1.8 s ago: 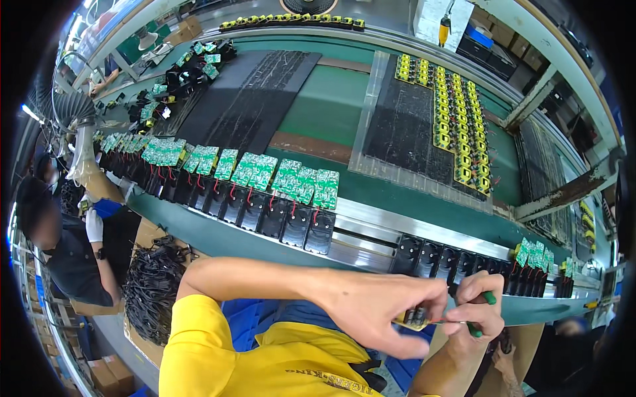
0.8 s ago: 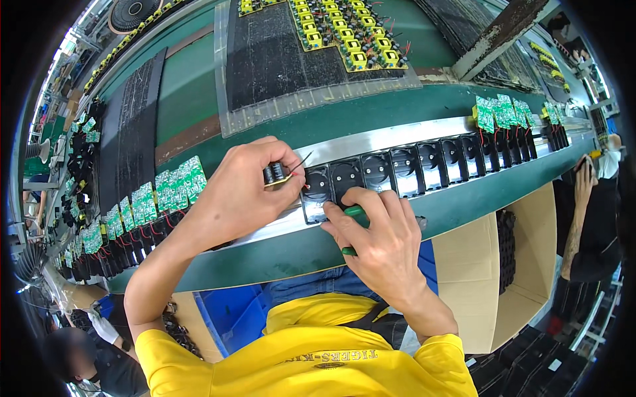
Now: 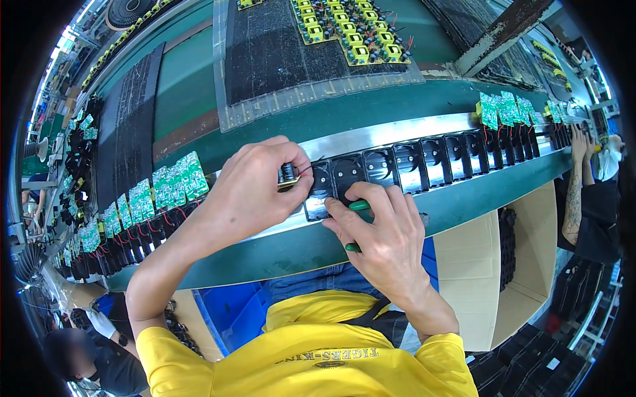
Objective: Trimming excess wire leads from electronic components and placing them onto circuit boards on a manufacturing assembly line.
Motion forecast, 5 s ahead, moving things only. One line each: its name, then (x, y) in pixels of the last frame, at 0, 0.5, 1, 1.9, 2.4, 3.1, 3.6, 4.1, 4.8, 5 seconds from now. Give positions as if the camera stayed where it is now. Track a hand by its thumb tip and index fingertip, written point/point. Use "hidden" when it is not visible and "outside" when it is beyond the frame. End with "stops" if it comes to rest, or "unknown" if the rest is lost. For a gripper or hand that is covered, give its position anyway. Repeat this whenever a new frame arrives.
green-handled cutting pliers: (361, 222) (364, 168) (336, 155) (367, 217) (367, 219) (363, 262) (352, 154) (344, 176) (365, 216) (369, 222)
small circuit board with wire leads: (287, 176) (278, 189) (278, 191) (285, 185) (291, 184) (292, 167) hidden hidden (313, 138) (309, 123)
black plastic adapter housing: (319, 191) (319, 191) (319, 191) (319, 191) (319, 191) (319, 191) (319, 191) (319, 191) (319, 191) (336, 188)
left hand: (295, 181)/(294, 175) (283, 186)/(294, 180) (285, 184)/(296, 180) (295, 184)/(295, 179) (299, 178)/(302, 176) (300, 182)/(299, 181) (312, 185)/(309, 181) (315, 186)/(313, 181) (316, 146)/(331, 119) (321, 192)/(346, 157)
right hand: (337, 217)/(332, 197) (399, 124)/(348, 124) (352, 108)/(325, 119) (342, 213)/(341, 202) (340, 214)/(337, 201) (325, 220)/(325, 189) (387, 103)/(337, 108) (349, 128)/(341, 148) (350, 216)/(341, 201) (355, 217)/(350, 197)

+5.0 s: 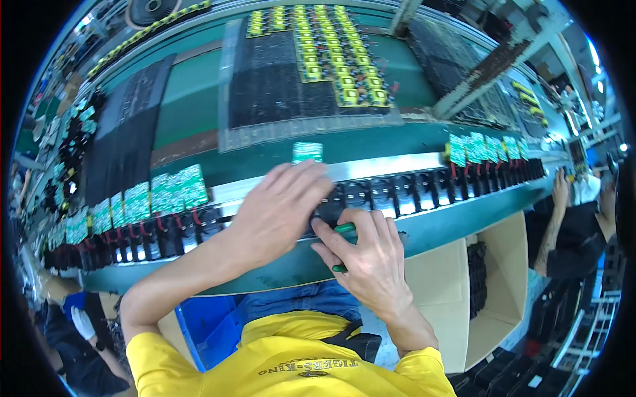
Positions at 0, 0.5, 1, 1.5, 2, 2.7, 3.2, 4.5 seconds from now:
green-handled cutting pliers: (346, 243) (487, 194) (475, 193) (422, 197) (423, 215) (336, 240) (334, 242) (344, 192)
small circuit board with wire leads: (308, 153) (220, 165) (225, 172) stops
small circuit board with wire leads: hidden (314, 72) (320, 74) (352, 158) (321, 226) (266, 200) (271, 197) (269, 211)
black plastic adapter housing: (320, 210) (235, 228) (233, 220) (233, 220) (233, 220) hidden hidden hidden
row of empty black housings: (414, 193) (413, 195) (396, 201) (388, 195) stops
left hand: (305, 214)/(330, 185) (228, 218)/(248, 192) (311, 87)/(313, 71) (339, 174)/(355, 149) (345, 245)/(349, 223) (277, 207)/(273, 204) (274, 203)/(271, 199) (271, 208)/(276, 205)
right hand: (333, 239)/(330, 220) (473, 185)/(481, 183) (466, 185)/(473, 182) (389, 197)/(389, 161) (347, 221)/(360, 197) (311, 238)/(313, 220) (309, 237)/(311, 224) (354, 160)/(331, 157)

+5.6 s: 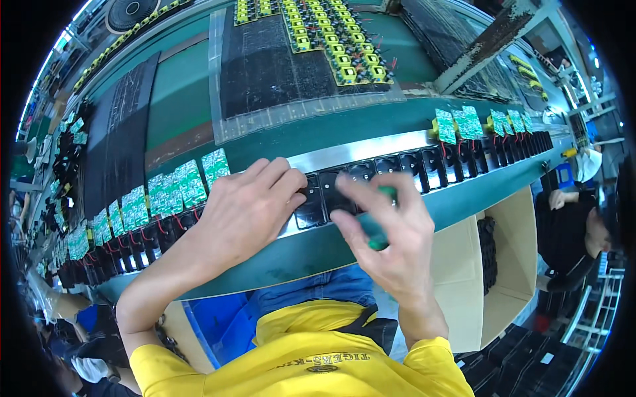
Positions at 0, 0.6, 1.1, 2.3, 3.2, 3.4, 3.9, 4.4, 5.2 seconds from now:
green-handled cutting pliers: (383, 218) (353, 222) (353, 221) (338, 164) (334, 172) (350, 225) (361, 234) (281, 250) (281, 268)
small circuit board with wire leads: hidden (277, 194) (278, 194) hidden hidden hidden (283, 144) (148, 203) (148, 203)
black plastic adapter housing: (309, 202) (309, 202) (309, 202) (309, 202) (309, 202) (309, 202) (291, 207) (187, 245) (187, 245)
row of black housings with green circuit boards: (137, 224) (137, 224) (137, 224) (137, 224) (137, 224) (137, 224) (137, 224) (137, 224) (117, 239)
left hand: (288, 196)/(286, 195) (289, 188)/(290, 187) (287, 188)/(289, 188) (297, 194)/(294, 193) (301, 193)/(299, 190) (295, 195)/(297, 182) (287, 194)/(296, 171) (307, 247)/(283, 193) (293, 273)/(279, 237)
right hand: (338, 216)/(345, 175) (327, 222)/(330, 208) (327, 222)/(330, 208) (367, 122)/(324, 126) (357, 140)/(331, 128) (329, 231)/(320, 215) (328, 238)/(321, 214) (251, 365)/(247, 157) (210, 204)/(188, 158)

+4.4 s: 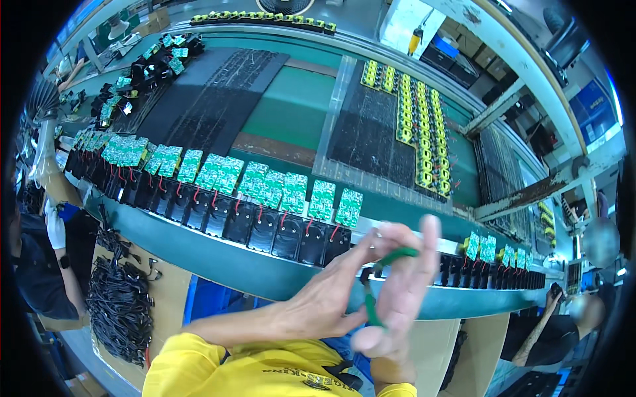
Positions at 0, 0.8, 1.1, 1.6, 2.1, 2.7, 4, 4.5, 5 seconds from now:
green-handled cutting pliers: (376, 280) (318, 296) (310, 293) (271, 296) (218, 267) (181, 257) (175, 265) (355, 294) (504, 287)
small circuit board with wire leads: (322, 200) (306, 198) (315, 198) (272, 187) (225, 174) hidden hidden hidden hidden
black plastic adapter housing: (313, 243) (300, 243) (303, 242) hidden hidden hidden hidden hidden hidden
row of black housings with green circuit boards: (204, 191) (169, 182) (168, 183) (123, 177) (128, 176) (151, 178) stops
left hand: (365, 288)/(381, 244) (327, 304)/(333, 272) (323, 300)/(329, 267) (291, 298)/(286, 262) (237, 261)/(218, 231) (193, 237)/(165, 225) (182, 243)/(161, 232) (354, 316)/(362, 293) (342, 256)/(351, 236)
right hand: (343, 351)/(406, 217) (285, 215)/(292, 169) (292, 212)/(301, 173) (179, 176)/(199, 139) (160, 169)/(183, 134) (196, 217)/(193, 197) (205, 239)/(198, 224) (336, 320)/(371, 261) (499, 280)/(499, 277)

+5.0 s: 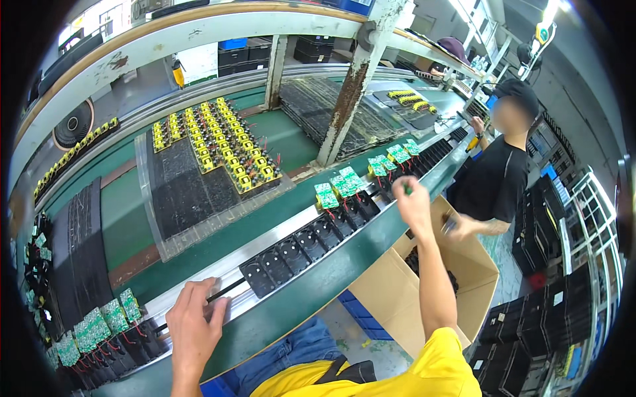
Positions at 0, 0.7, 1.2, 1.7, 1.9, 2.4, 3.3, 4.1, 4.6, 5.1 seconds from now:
green-handled cutting pliers: (407, 190) (402, 189) (396, 210) (389, 238) (346, 238) (299, 266) (270, 299) (261, 312) (255, 279) (225, 266)
small circuit board with wire leads: hidden (205, 163) (205, 163) (211, 157) (248, 196) (228, 295) (186, 289) (190, 291) (194, 299) (196, 300)
row of empty black housings: (306, 246) (303, 251) (266, 267) stops
left hand: (226, 304)/(216, 285) (229, 298)/(223, 265) (204, 204)/(201, 183) (223, 178)/(218, 168) (258, 210)/(252, 192) (257, 306)/(250, 299) (206, 297)/(207, 293) (205, 294)/(202, 293) (208, 299)/(208, 295) (209, 295)/(210, 292)
right hand: (395, 189)/(395, 186) (394, 187)/(398, 177) (395, 195)/(390, 195) (376, 228)/(364, 219) (315, 226)/(313, 201) (259, 281)/(260, 274) (245, 312)/(242, 297) (247, 315)/(240, 302) (238, 276)/(224, 261) (230, 230)/(216, 245)

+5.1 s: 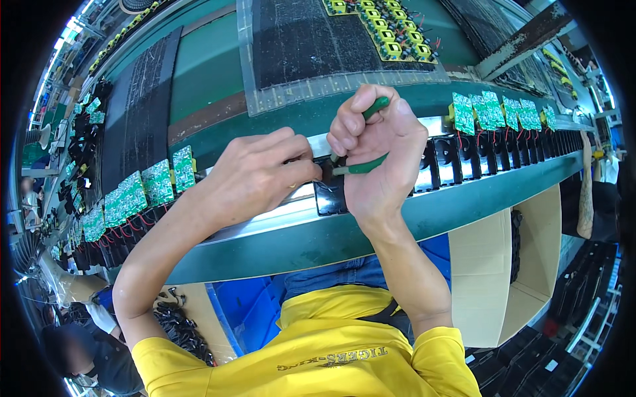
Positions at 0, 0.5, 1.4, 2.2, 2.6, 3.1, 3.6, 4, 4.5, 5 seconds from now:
green-handled cutting pliers: (360, 147) (367, 146) (377, 218) (376, 217) (415, 216) (361, 150) (350, 170) (365, 214) (512, 163) (508, 162)
small circuit board with wire leads: (289, 184) (292, 186) (307, 181) (318, 184) hidden hidden hidden (320, 132) (237, 142) (185, 161)
black plastic adapter housing: (330, 189) (330, 189) (330, 189) (330, 189) (330, 189) (330, 189) (330, 189) (330, 189) (262, 207) (215, 220)
row of empty black housings: (437, 162) (437, 162) (437, 162) (437, 162) (437, 162) (437, 162) (437, 162) (437, 162) (418, 160) (407, 163)
left hand: (304, 176)/(308, 174) (308, 177)/(310, 172) (313, 173)/(317, 170) (315, 176)/(319, 173) (316, 180)/(314, 179) (322, 182)/(321, 179) (326, 185)/(323, 178) (315, 171)/(324, 147) (275, 187)/(283, 163) (214, 221)/(231, 182)
right hand: (390, 97)/(356, 112) (387, 99)/(358, 93) (353, 213)/(350, 200) (353, 211)/(350, 198) (365, 206)/(358, 163) (381, 102)/(353, 103) (368, 114)/(340, 120) (356, 215)/(342, 199) (504, 148)/(507, 140) (500, 147)/(504, 145)

